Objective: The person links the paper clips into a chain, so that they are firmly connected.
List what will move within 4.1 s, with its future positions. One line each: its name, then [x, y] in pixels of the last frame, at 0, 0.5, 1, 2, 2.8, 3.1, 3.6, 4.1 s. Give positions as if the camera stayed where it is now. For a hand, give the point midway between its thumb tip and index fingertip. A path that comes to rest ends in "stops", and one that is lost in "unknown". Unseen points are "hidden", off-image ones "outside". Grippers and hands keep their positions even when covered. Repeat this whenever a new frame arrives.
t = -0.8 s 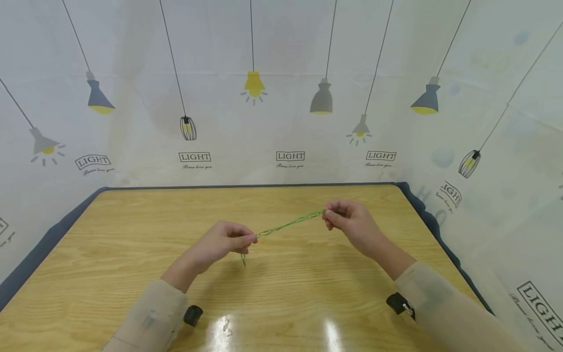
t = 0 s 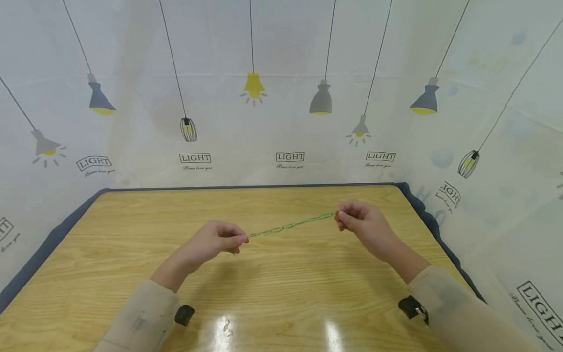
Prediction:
green paper clip chain: [288, 226] [290, 225] [292, 223] [227, 258] [258, 257] [256, 257] stops
left hand: [251, 237] [245, 235] [240, 235] [243, 215] [259, 217] [255, 218] stops
right hand: [334, 212] [339, 212] [345, 208] [333, 213] [301, 245] [293, 249] [268, 246] [265, 254]

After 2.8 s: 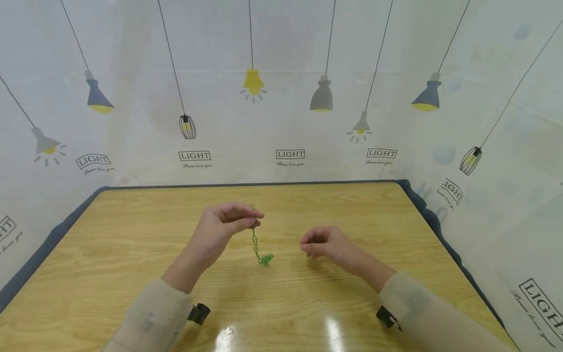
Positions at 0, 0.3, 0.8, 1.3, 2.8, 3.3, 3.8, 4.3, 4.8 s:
green paper clip chain: [259, 255] [257, 255] [256, 258] [256, 258] [283, 244] [283, 252] [278, 245] stops
left hand: [259, 215] [255, 216] [254, 218] [252, 219] [270, 215] [276, 215] [279, 218] stops
right hand: [301, 243] [294, 247] [269, 244] [266, 253] [298, 211] [292, 211] [287, 213] stops

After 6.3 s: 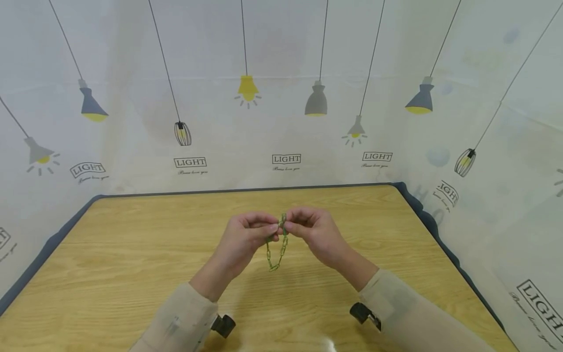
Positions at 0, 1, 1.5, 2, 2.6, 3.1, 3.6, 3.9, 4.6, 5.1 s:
green paper clip chain: [276, 247] [278, 247] [278, 245] [280, 248] [294, 251] [296, 245] [296, 242] [295, 254] [283, 269] [279, 266]
left hand: [279, 221] [279, 220] [279, 220] [282, 223] [288, 230] [286, 222] [289, 235] [286, 245] [280, 265] [272, 258]
right hand: [284, 223] [285, 222] [285, 221] [289, 224] [303, 234] [302, 237] [301, 235] [298, 249] [298, 262] [294, 259]

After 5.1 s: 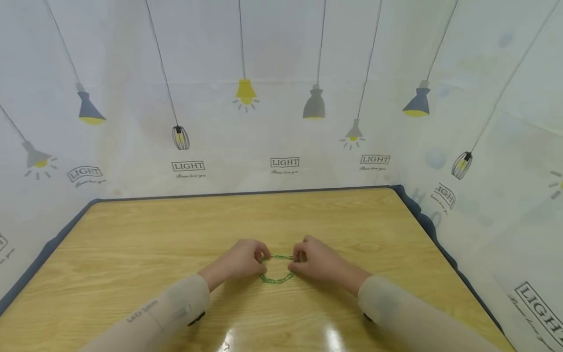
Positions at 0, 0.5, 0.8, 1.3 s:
green paper clip chain: [278, 269] [280, 265] [282, 259] [284, 250]
left hand: [270, 261] [273, 259] [275, 254] [276, 244]
right hand: [292, 262] [287, 258] [290, 251] [292, 243]

